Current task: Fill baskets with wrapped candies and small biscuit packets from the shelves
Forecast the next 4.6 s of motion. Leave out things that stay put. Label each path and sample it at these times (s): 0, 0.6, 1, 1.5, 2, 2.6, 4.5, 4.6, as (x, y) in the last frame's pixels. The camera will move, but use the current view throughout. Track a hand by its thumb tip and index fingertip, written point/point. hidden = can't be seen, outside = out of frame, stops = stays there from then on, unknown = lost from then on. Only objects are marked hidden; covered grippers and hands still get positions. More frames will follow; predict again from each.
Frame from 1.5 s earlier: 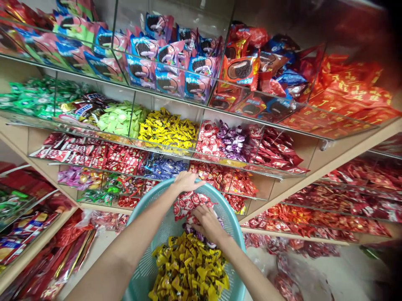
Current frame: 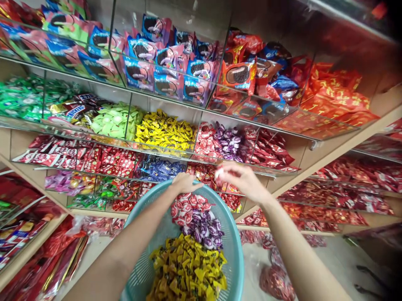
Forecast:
teal plastic basket: (182, 253) (184, 250) (184, 234) (182, 233) (183, 242) (183, 245) (179, 214) (179, 216)
red and white wrapped candy: (219, 175) (187, 207) hidden hidden hidden hidden hidden hidden
red and white wrapped candy: hidden hidden hidden (199, 136) (206, 131) (194, 204) hidden hidden
right hand: (221, 175)/(217, 174) (180, 217)/(183, 212) (189, 204)/(192, 204) (194, 141)/(199, 134) (204, 135)/(209, 136) (192, 205)/(197, 207) unknown

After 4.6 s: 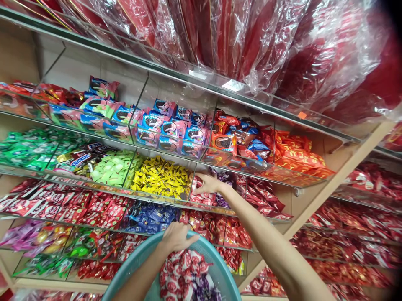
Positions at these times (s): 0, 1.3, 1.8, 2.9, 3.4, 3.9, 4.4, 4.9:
teal plastic basket: (171, 288) outside outside outside (173, 299) (173, 289) (172, 282) (171, 298)
red and white wrapped candy: hidden (219, 188) (203, 252) hidden hidden hidden hidden hidden
right hand: (193, 194)/(193, 174) (224, 185)/(221, 185) (208, 246)/(204, 248) (212, 184)/(213, 171) (202, 176)/(201, 175) (219, 183)/(214, 183) (211, 190)/(211, 183) (216, 193)/(214, 186)

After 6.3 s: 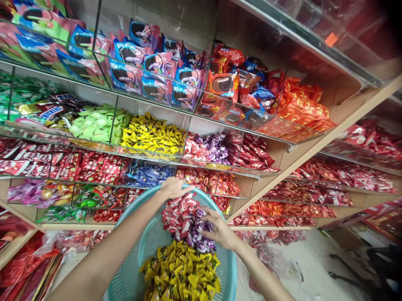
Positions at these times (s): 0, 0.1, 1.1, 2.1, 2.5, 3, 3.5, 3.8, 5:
teal plastic basket: (171, 256) (172, 255) (174, 237) (173, 223) (171, 224) (174, 240) (171, 251) (171, 251) (175, 241)
purple wrapped candy: hidden hidden hidden hidden (214, 145) (220, 144) (215, 208) (212, 225) hidden
right hand: (202, 235)/(200, 223) (201, 239)/(199, 225) (208, 142)/(207, 137) (210, 147)/(213, 143) (207, 148)/(212, 144) (216, 142)/(217, 136) (213, 212)/(211, 201) (214, 231)/(209, 217) (209, 187)/(208, 173)

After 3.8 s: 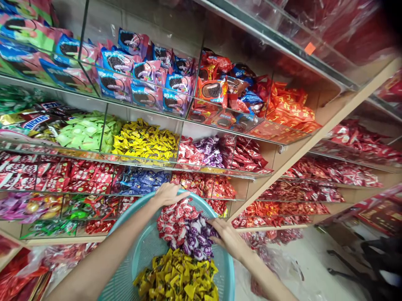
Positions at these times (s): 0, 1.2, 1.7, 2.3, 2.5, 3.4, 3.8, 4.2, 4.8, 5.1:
teal plastic basket: (167, 262) (172, 251) (171, 247) (172, 258) (172, 256) (170, 268) (168, 271) (166, 273) (167, 268) (170, 252)
red and white wrapped candy: hidden hidden (183, 150) (185, 149) (190, 147) (190, 213) (193, 211) hidden hidden hidden
right hand: (211, 238)/(206, 223) (204, 193)/(202, 178) (178, 159)/(182, 148) (184, 152)/(185, 148) (187, 148)/(188, 145) (191, 214)/(191, 209) (194, 214)/(194, 209) (195, 236)/(194, 228) (190, 232)/(193, 228) (209, 171)/(208, 169)

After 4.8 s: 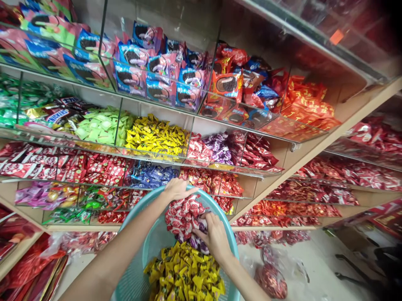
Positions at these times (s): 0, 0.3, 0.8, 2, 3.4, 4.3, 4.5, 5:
teal plastic basket: (176, 258) (179, 243) (178, 235) (178, 256) stops
red and white wrapped candy: hidden hidden (192, 142) (197, 133) (212, 199) (193, 206) stops
right hand: (198, 226)/(201, 221) (219, 166)/(218, 165) (187, 148)/(191, 140) (195, 136)/(198, 134) (215, 196)/(213, 196) (195, 212)/(192, 202) stops

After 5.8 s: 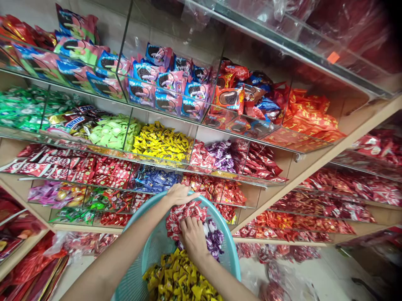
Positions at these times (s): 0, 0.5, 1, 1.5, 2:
teal plastic basket: (178, 263) (179, 252) (178, 248) (179, 257) (178, 265)
red and white wrapped candy: hidden hidden hidden (214, 151) (190, 217)
right hand: (184, 228)/(181, 225) (210, 168)/(210, 166) (204, 155)/(212, 153) (211, 155)/(217, 158) (189, 222)/(192, 217)

